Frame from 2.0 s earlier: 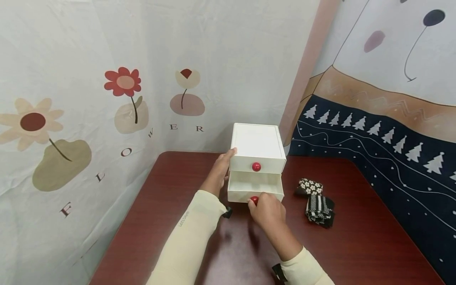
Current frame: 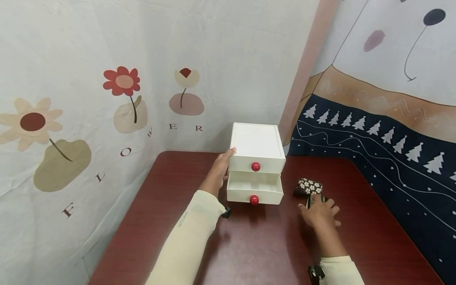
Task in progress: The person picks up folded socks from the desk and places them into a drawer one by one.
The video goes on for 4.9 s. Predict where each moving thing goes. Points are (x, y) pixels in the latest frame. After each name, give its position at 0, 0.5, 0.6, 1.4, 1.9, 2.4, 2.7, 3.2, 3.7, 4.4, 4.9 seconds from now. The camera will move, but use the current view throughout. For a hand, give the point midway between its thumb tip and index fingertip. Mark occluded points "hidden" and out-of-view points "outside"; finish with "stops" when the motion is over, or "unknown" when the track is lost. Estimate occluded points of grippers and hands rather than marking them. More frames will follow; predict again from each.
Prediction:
black and white striped folded socks: (316, 201) (313, 206) (313, 206) (313, 207) (313, 207) (316, 205) (311, 199) (304, 193) (287, 191) (267, 187) (262, 186)
right hand: (303, 200) (309, 203) (309, 204) (308, 206) (309, 205) (311, 199) (306, 195) (299, 189) (284, 186) (265, 183) (261, 181)

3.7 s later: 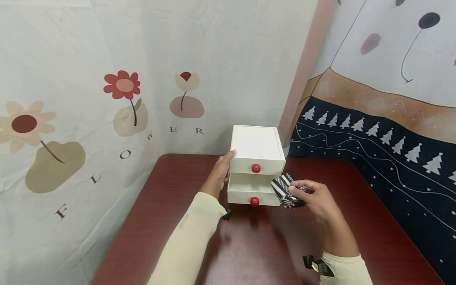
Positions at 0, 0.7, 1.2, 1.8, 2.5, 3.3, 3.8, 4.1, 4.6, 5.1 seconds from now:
black and white striped folded socks: (286, 192) (266, 188) (262, 187) (259, 185) (254, 183) stops
right hand: (284, 188) (265, 185) (260, 183) (256, 183) (251, 182) (249, 186) (250, 183) (249, 189) (248, 200) (245, 205)

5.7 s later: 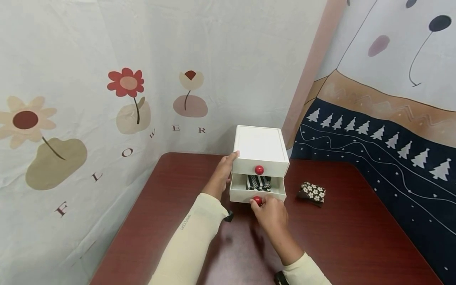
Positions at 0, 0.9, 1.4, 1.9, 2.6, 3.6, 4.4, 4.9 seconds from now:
white drawer with red knob: (257, 195) (256, 185) (256, 180) stops
right hand: (250, 206) (249, 194) (249, 191) (249, 190) (249, 189) (247, 199) (248, 199) (247, 203)

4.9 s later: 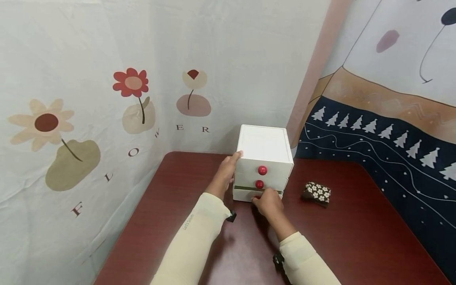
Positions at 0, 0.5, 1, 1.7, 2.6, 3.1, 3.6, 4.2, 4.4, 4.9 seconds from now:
white drawer with red knob: (255, 194) (257, 200) (257, 204) (257, 209) stops
right hand: (250, 202) (251, 208) (251, 213) (252, 219) (264, 222) (289, 218) (304, 199) (307, 190) stops

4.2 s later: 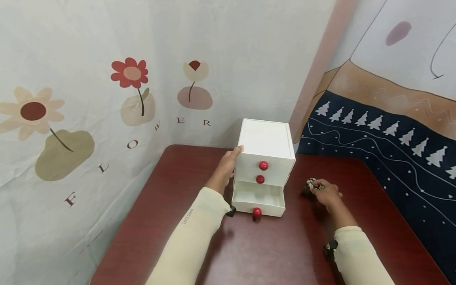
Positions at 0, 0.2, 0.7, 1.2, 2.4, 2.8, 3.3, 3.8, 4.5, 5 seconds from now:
brown floral folded socks: (313, 186) (313, 185) (311, 184) (311, 187) (300, 195) (285, 197) (268, 196) (258, 196) (255, 196) (252, 197)
right hand: (308, 187) (309, 185) (307, 186) (309, 187) (292, 190) (279, 190) (266, 189) (258, 192) (260, 196) (257, 198)

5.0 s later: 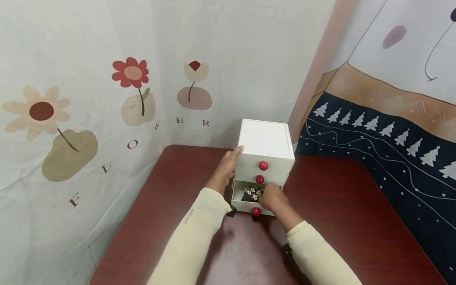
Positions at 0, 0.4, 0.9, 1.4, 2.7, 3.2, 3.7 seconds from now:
white drawer with red knob: (256, 207) (256, 207) (251, 206) (254, 205) (255, 191) (254, 187) (254, 186)
right hand: (257, 197) (258, 198) (250, 211) (248, 218) (250, 203) (250, 200) (251, 198)

